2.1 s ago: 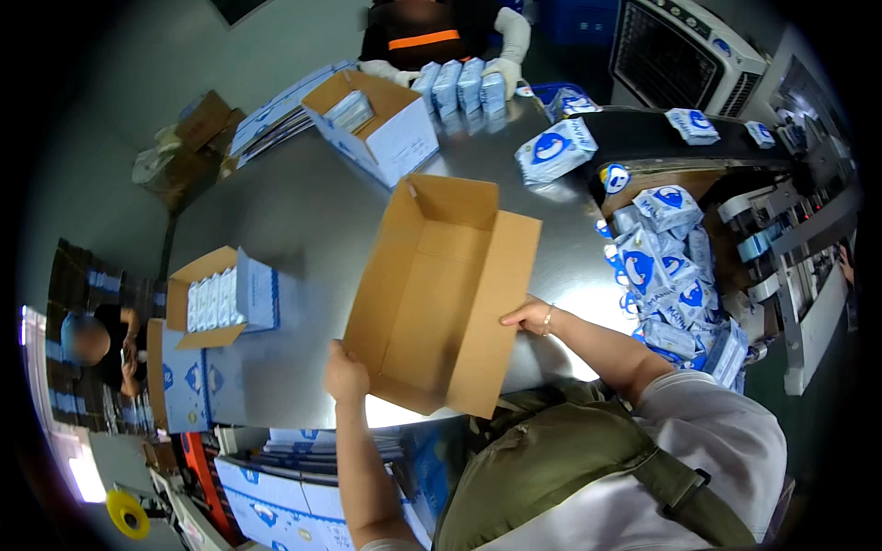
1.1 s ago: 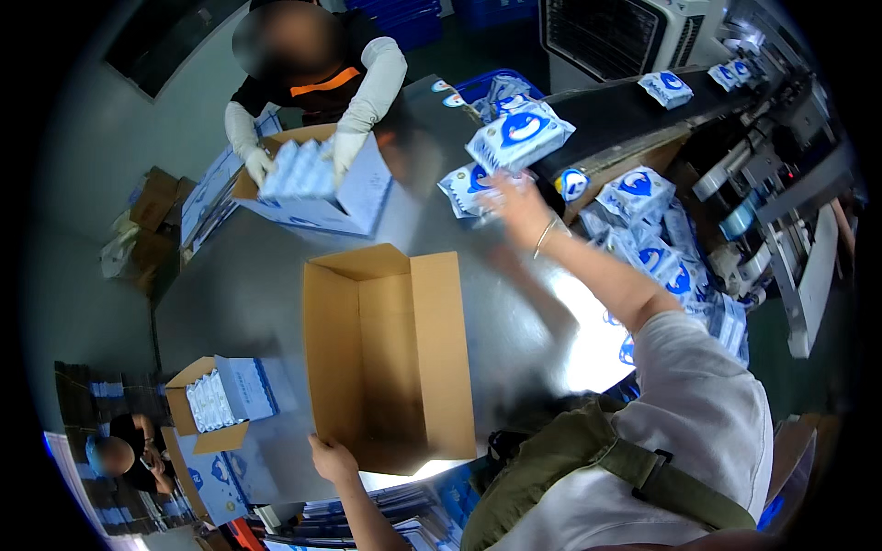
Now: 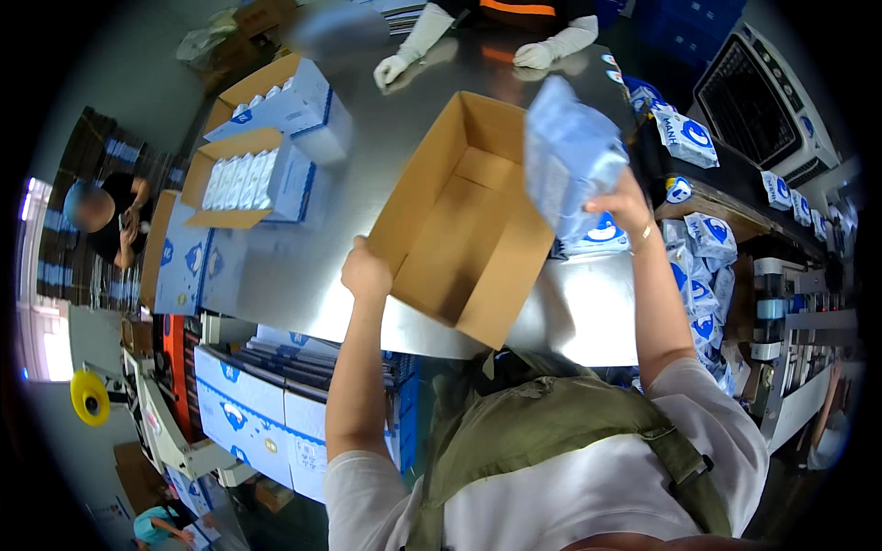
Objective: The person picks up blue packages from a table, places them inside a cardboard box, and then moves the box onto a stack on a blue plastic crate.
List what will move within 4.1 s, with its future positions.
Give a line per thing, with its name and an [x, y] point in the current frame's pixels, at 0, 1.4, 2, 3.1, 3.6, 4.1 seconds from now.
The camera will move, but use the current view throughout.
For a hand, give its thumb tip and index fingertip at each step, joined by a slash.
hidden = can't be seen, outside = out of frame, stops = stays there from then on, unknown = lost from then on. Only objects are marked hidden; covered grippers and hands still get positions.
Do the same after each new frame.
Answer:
blue printed cardboard box: [462, 220] [367, 226] stops
blue wipes package: [595, 237] [584, 272] [568, 290] [546, 310] [533, 316] [391, 222]
blue wipes package: [568, 158] [362, 287] stops
blue wipes package: [685, 135] [685, 135] [637, 232] [543, 292] [549, 292] [444, 166]
blue wipes package: [776, 190] [653, 131] [609, 205] [558, 258] [570, 264] [498, 111]
blue wipes package: hidden [781, 179] [781, 179] [627, 126] [591, 231] [538, 54]
left hand: [372, 254]/[366, 247] [542, 292]/[554, 260] [524, 308]/[541, 279] [524, 330]/[508, 323] [528, 321]/[525, 319] [426, 258]/[388, 231]
right hand: [584, 210]/[579, 155] [665, 152]/[655, 115] [630, 228]/[620, 193] [628, 140]/[617, 105] [595, 229]/[584, 222] [572, 72]/[553, 55]

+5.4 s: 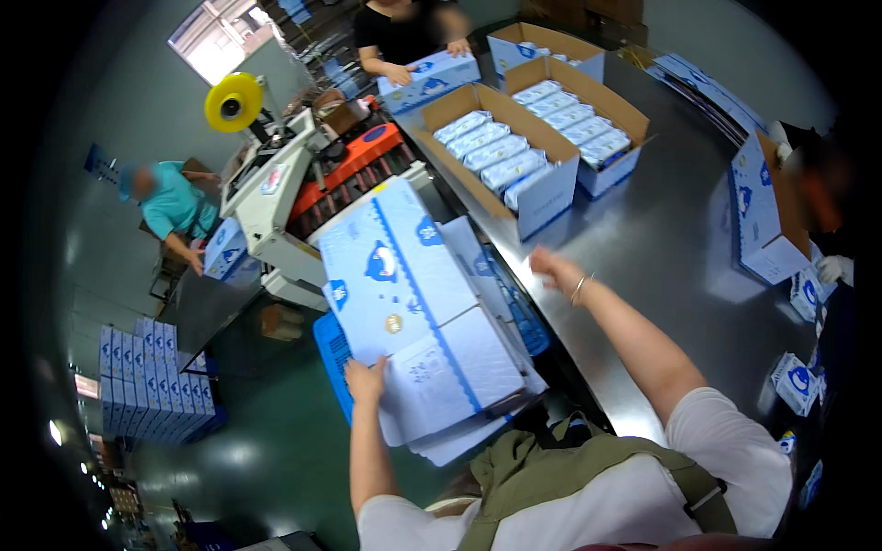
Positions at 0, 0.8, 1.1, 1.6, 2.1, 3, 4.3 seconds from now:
blue printed cardboard box: [411, 306] [707, 317] [719, 406] [715, 406] [745, 391] [719, 380] [685, 334]
left hand: [388, 357]/[359, 353] [594, 399]/[584, 365] [639, 382]/[690, 318] [657, 311]/[664, 259] [666, 398]/[671, 360] [650, 313]/[652, 297] [633, 279]/[622, 265]
right hand: [541, 260]/[535, 268] [728, 363]/[728, 369] [688, 441]/[694, 440] [713, 434]/[733, 392] [735, 456]/[759, 441] [698, 428]/[707, 406] [780, 383]/[797, 368]

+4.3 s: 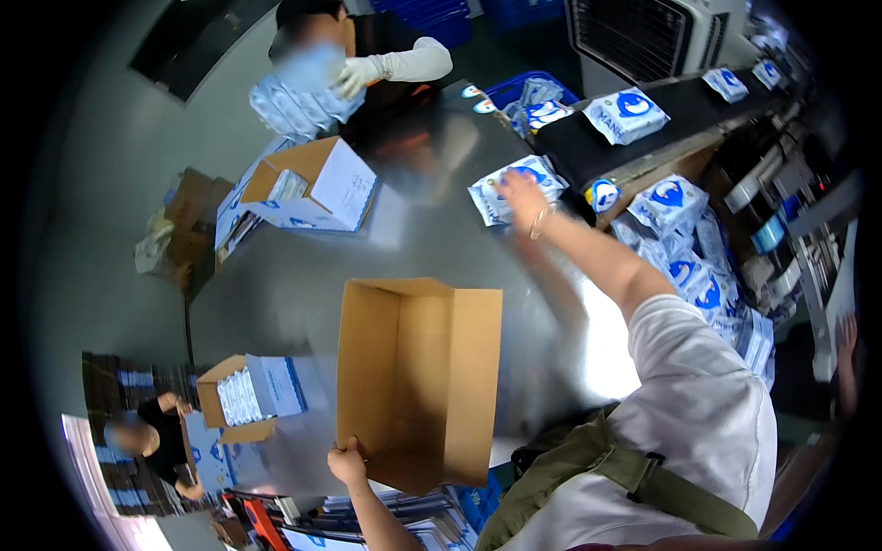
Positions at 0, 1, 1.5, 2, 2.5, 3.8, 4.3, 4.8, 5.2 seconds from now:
blue printed cardboard box: [416, 383] [422, 394] [394, 383] [373, 395] stops
blue wipes package: [517, 190] [389, 396] [381, 452] [365, 448] stops
blue wipes package: [626, 114] [626, 114] [626, 114] [626, 114] [540, 323] [513, 429] [513, 429] [513, 429] [493, 408]
blue wipes package: [725, 84] [725, 84] [725, 84] [503, 172] [524, 285] [503, 389] stops
blue wipes package: [768, 73] [768, 73] [768, 73] [768, 73] [768, 73] [768, 73] [768, 73] [551, 331] [534, 303]
blue wipes package: hidden hidden [758, 89] [758, 89] [758, 89] [758, 89] [510, 165] [552, 293] [546, 264]
left hand: [354, 436]/[343, 439] [350, 425]/[348, 433] [337, 445]/[329, 449] [376, 450]/[349, 440] [421, 464]/[402, 452] [482, 436]/[471, 402] [480, 441]/[472, 407] [481, 429]/[487, 399] [493, 422]/[471, 409]
right hand: [512, 217]/[498, 187] [430, 359]/[421, 343] [484, 390]/[459, 370] [538, 178]/[499, 147] [562, 293]/[526, 275] [594, 212]/[579, 174] [514, 170]/[492, 156] [569, 321]/[542, 287] [545, 285]/[537, 250]

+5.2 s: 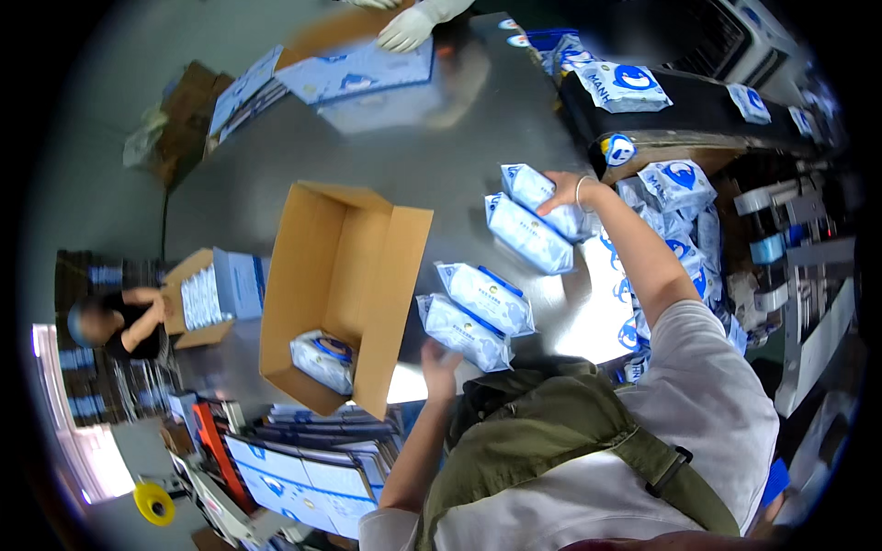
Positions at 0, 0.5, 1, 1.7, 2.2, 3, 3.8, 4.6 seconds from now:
blue printed cardboard box: [342, 296] [342, 296] [342, 296] [350, 353] [240, 330] [169, 351] stops
blue printed cardboard box: [300, 485] [300, 485] [300, 485] [300, 485] [312, 478] [238, 455] [405, 350] [401, 333]
blue wipes package: [464, 332] [464, 342] [314, 338] [311, 363] [311, 363] hidden hidden hidden
blue wipes package: [485, 298] [498, 316] [320, 304] [335, 360] [335, 360] hidden hidden hidden
blue wipes package: [528, 233] [508, 293] [300, 285] [363, 358] [363, 358] hidden hidden hidden
blue wipes package: [547, 200] [569, 233] [354, 201] [445, 310] [445, 310] hidden hidden hidden
left hand: [460, 348]/[440, 330] [479, 350]/[458, 335] [328, 341]/[316, 339] [334, 426]/[321, 407] [363, 516]/[355, 526] [316, 512]/[312, 499] [358, 447]/[326, 379] [354, 356]/[313, 361]
right hand: [543, 219]/[540, 185] [581, 230]/[564, 219] [381, 202]/[360, 166] [499, 322]/[486, 301] [288, 349]/[288, 344] [271, 338]/[271, 348] [483, 350]/[494, 337] [481, 361]/[449, 308]

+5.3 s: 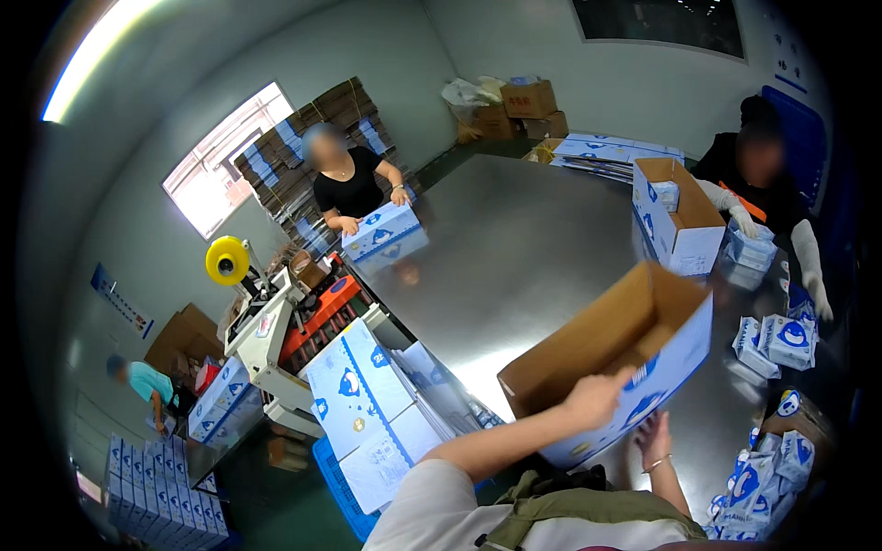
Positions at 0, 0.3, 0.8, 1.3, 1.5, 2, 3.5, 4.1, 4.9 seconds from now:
blue printed cardboard box: [613, 361] [630, 379] [615, 374] [604, 377] [604, 358] [579, 366] [610, 381] [564, 337] [564, 337]
blue wipes package: hidden hidden [773, 343] [773, 343] [773, 343] [773, 343] [530, 410] [509, 374] [509, 374]
blue wipes package: hidden hidden hidden hidden hidden [754, 343] [754, 343] [754, 343] [663, 437]
blue wipes package: hidden hidden hidden hidden hidden hidden hidden [770, 326] [710, 492]
left hand: [616, 404]/[635, 370] [630, 446]/[648, 410] [527, 370]/[524, 367] [528, 371]/[528, 365] [526, 364]/[526, 359] [508, 360]/[502, 352] [520, 360]/[518, 360] [552, 347]/[555, 325] [597, 440]/[599, 442]
right hand: [670, 408]/[661, 405] [684, 395]/[694, 376] [651, 410]/[652, 387] [639, 418]/[633, 390] [625, 398]/[626, 383] [690, 400]/[700, 375] [553, 419]/[554, 397] [773, 367]/[777, 326] [631, 450]/[667, 420]

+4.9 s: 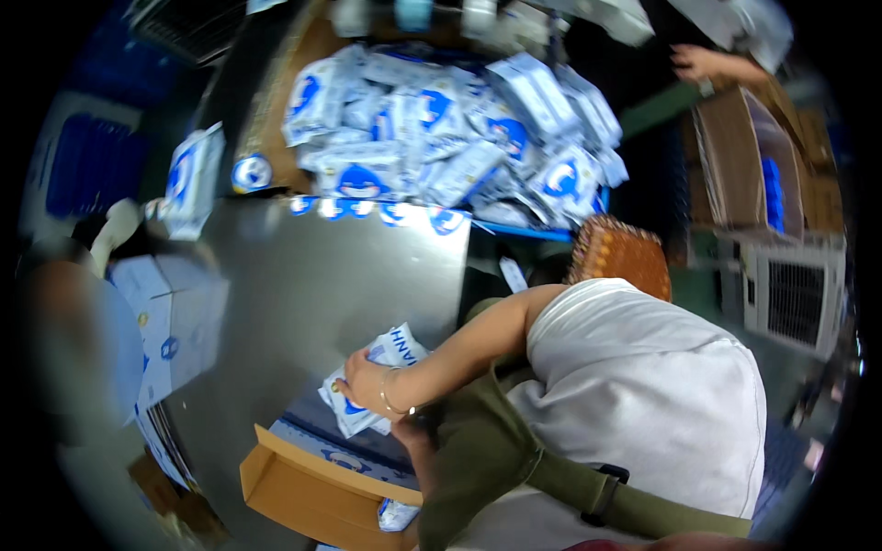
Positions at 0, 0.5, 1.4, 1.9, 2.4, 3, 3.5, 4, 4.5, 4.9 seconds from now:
blue printed cardboard box: [331, 482] [331, 482] [331, 482] [331, 482] [331, 482] [331, 482] [331, 482] [341, 463] [363, 416] [346, 499]
blue wipes package: [356, 410] [354, 397] [353, 435] [348, 466] [352, 417] [369, 471] outside outside stops
blue wipes package: [383, 369] [378, 361] [360, 400] [366, 404] [356, 356] [349, 353] [323, 497] [341, 489] stops
blue wipes package: [193, 179] [193, 179] [193, 179] [289, 309] [304, 279] [316, 338] [289, 499] [315, 480] stops
blue wipes package: outside outside [179, 228] [271, 273] [273, 250] [293, 286] [245, 457] [282, 410] stops
left hand: [398, 400]/[398, 390] [373, 388]/[340, 403] [391, 408]/[382, 432] [380, 404]/[370, 442] [378, 380]/[375, 393] [377, 408]/[367, 404] [357, 497]/[363, 501] [404, 461]/[372, 477] [425, 374]/[391, 363] [368, 490]/[358, 501]
right hand: [388, 399]/[338, 374] [374, 360]/[364, 329] [198, 208]/[177, 223] [310, 246]/[265, 265] [294, 266]/[258, 234] [294, 265]/[287, 275] [235, 452]/[219, 450] [262, 399]/[259, 387] [355, 310]/[352, 308] [328, 421]/[320, 416]

